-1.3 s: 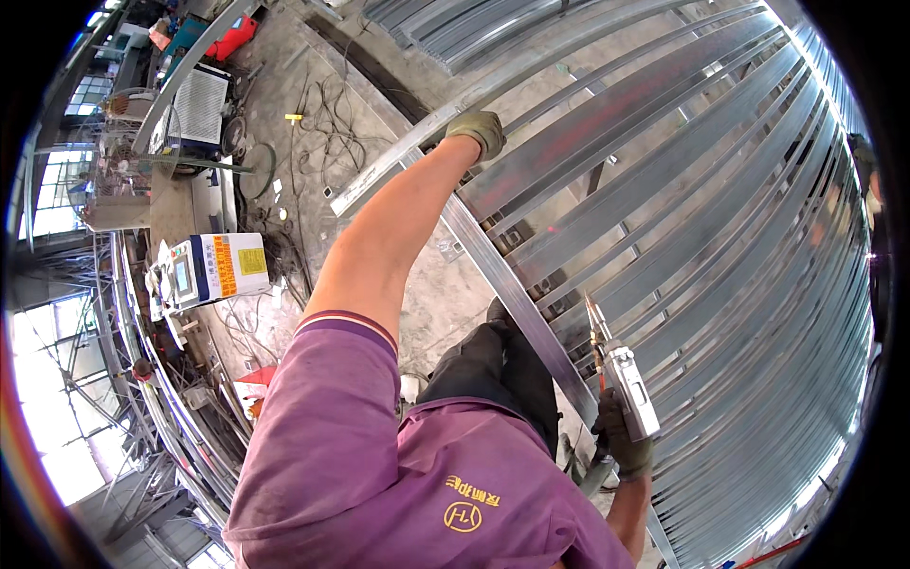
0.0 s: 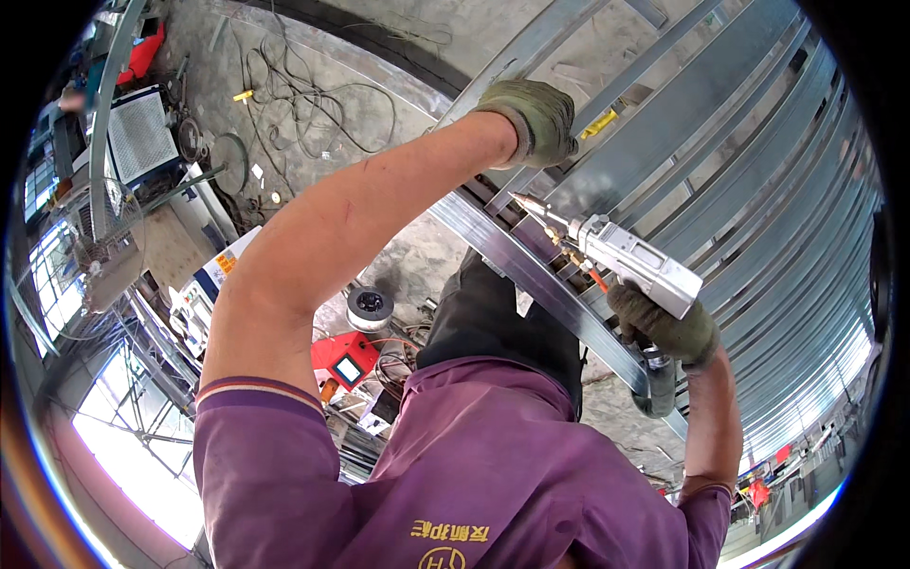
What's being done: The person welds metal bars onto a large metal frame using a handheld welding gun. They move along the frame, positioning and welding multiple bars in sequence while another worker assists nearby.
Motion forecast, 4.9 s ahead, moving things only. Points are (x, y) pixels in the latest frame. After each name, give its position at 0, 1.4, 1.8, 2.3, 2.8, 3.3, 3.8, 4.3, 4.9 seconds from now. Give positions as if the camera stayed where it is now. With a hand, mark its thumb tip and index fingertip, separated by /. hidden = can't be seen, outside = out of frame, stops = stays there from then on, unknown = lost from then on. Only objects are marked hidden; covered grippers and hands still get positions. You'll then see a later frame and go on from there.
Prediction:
silver handheld welding gun with hose: (633, 265) (598, 262) (602, 264) (606, 271) (609, 268) (593, 271) (594, 273) (599, 276) (601, 282)
right hand: (612, 298)/(608, 276) (579, 298)/(574, 267) (581, 300)/(575, 271) (584, 307)/(578, 277) (589, 309)/(587, 275) (575, 312)/(573, 285) (574, 313)/(574, 286) (578, 314)/(577, 288) (582, 320)/(580, 293)

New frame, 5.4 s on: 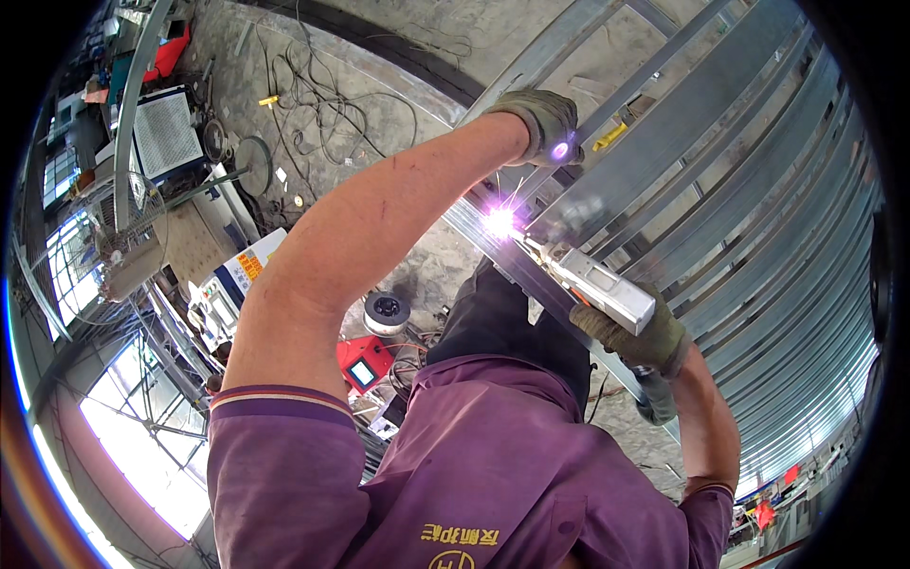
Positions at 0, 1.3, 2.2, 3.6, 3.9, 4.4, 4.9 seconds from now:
silver handheld welding gun with hose: (599, 287) (653, 365) (677, 382) (642, 333) (639, 334) stops
left hand: (571, 161)/(550, 141) (584, 141)/(540, 130) (608, 205)/(653, 160) (619, 203)/(672, 158) stops
right hand: (577, 321)/(579, 295) (622, 390)/(629, 371) (650, 405)/(658, 381) (623, 366)/(621, 341) stops

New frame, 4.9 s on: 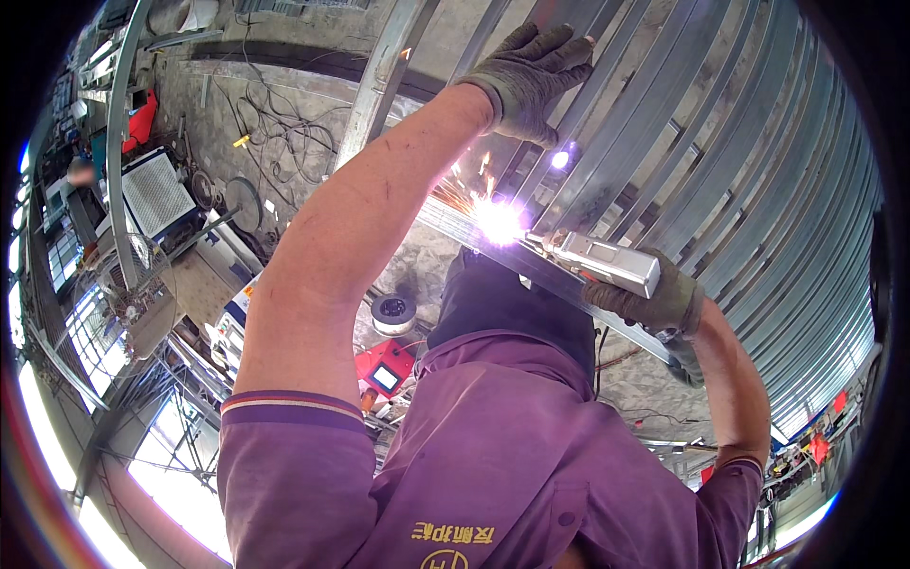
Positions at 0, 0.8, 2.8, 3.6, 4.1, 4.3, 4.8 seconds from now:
silver handheld welding gun with hose: (606, 262) (609, 266) (606, 266) (606, 268) (657, 324) (624, 325) (578, 344)
left hand: (553, 131)/(587, 65) (551, 133)/(588, 65) (550, 130)/(586, 64) (547, 128)/(586, 61) (542, 133)/(580, 64) (556, 124)/(576, 62) (536, 340)/(563, 284)
right hand: (587, 299)/(591, 273) (594, 301)/(597, 271) (588, 303)/(594, 274) (593, 309)/(601, 285) (633, 323)/(628, 311) (590, 328)/(601, 311) (542, 346)/(557, 338)

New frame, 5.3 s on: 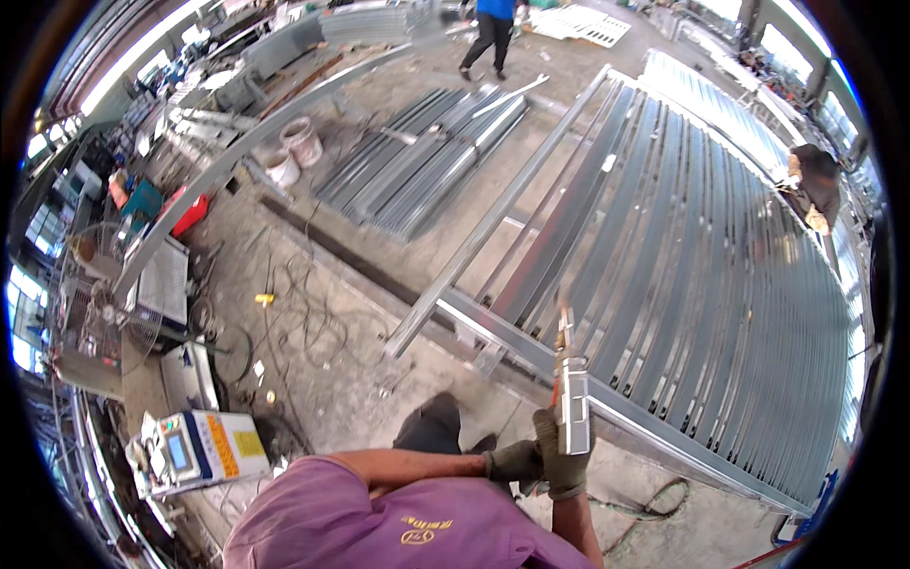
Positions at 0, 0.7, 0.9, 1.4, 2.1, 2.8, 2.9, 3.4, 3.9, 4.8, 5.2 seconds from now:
silver handheld welding gun with hose: (572, 398) (290, 283) (252, 247) (232, 194) (236, 180) hidden hidden hidden hidden (396, 76) (476, 83)
left hand: (547, 471)/(549, 468) (372, 381)/(384, 374) (313, 338)/(326, 339) (249, 250)/(262, 264) (250, 211)/(262, 222) (206, 183)/(214, 182) (201, 187)/(209, 185) (195, 212)/(206, 204) (226, 194)/(236, 188) (402, 82)/(408, 84) (483, 90)/(486, 98)
right hand: (536, 418)/(555, 411) (301, 329)/(319, 301) (313, 333)/(326, 308) (433, 440)/(449, 426) (433, 439)/(439, 441) (313, 305)/(328, 306) (317, 295)/(331, 295) (328, 268)/(337, 264) (378, 229)/(389, 226) (473, 222)/(481, 232) (445, 239)/(441, 255)

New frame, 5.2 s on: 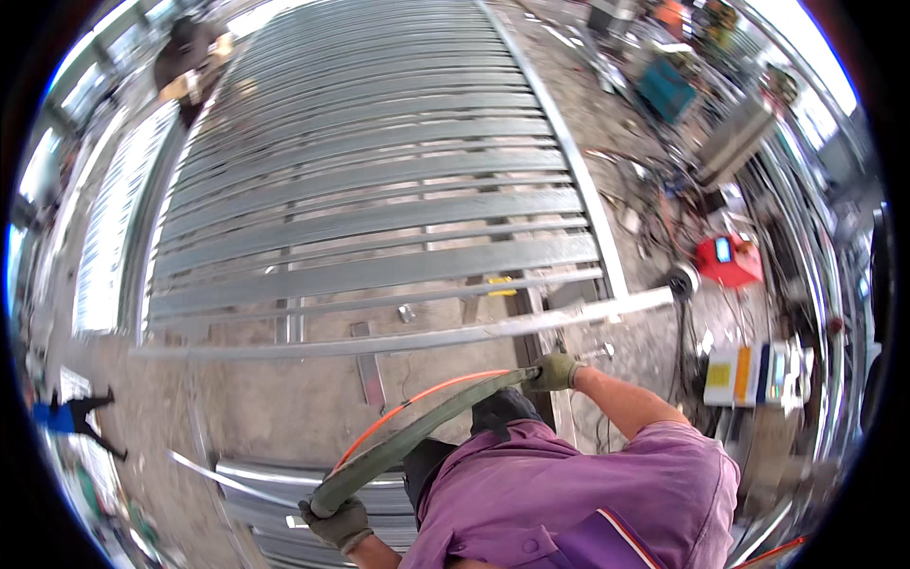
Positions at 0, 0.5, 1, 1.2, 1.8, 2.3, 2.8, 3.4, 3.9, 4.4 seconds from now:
silver handheld welding gun with hose: (300, 521) (243, 435) (226, 468) (215, 499) (154, 510) (111, 371) (182, 244) (157, 259) (157, 248) (160, 258)
left hand: (300, 504)/(310, 493) (268, 430)/(281, 438) (246, 465)/(257, 468) (236, 494)/(246, 493) (179, 500)/(184, 490) (157, 375)/(158, 372) (185, 345)/(196, 337) (156, 338)/(171, 333) (172, 299)/(174, 275) (180, 299)/(182, 279)
right hand: (527, 391)/(537, 383) (510, 519)/(510, 524) (500, 491)/(500, 490) (489, 463)/(489, 460) (340, 391)/(341, 389) (169, 344)/(173, 342) (170, 275)/(186, 273) (137, 268)/(147, 265) (150, 258)/(157, 262) (152, 267)/(160, 267)

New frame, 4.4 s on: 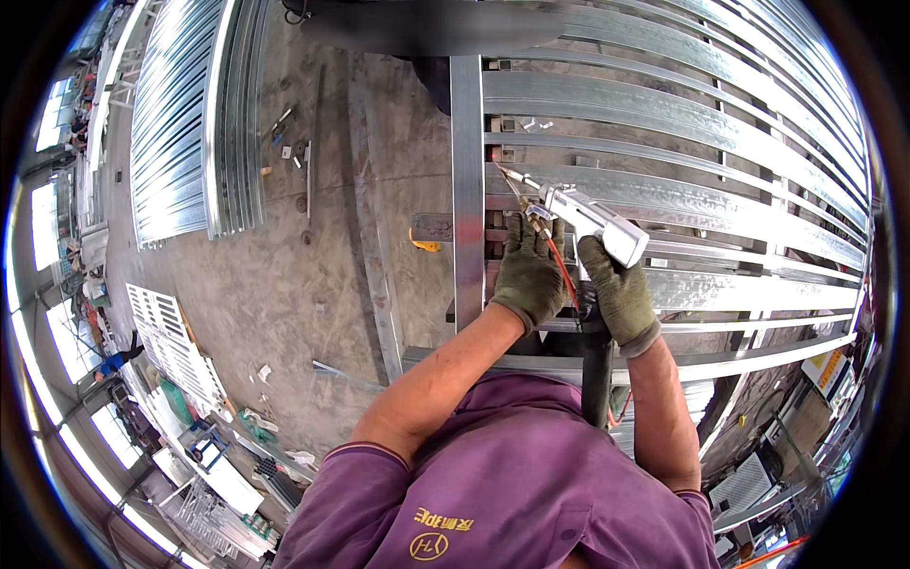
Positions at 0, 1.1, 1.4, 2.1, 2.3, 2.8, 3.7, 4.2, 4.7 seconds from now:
right hand: (583, 247)/(582, 235) (581, 249)/(582, 229) (578, 247)/(578, 225) (573, 238)/(569, 227) (568, 238)/(565, 226) (569, 243)/(567, 232) (565, 249)/(566, 229) stops

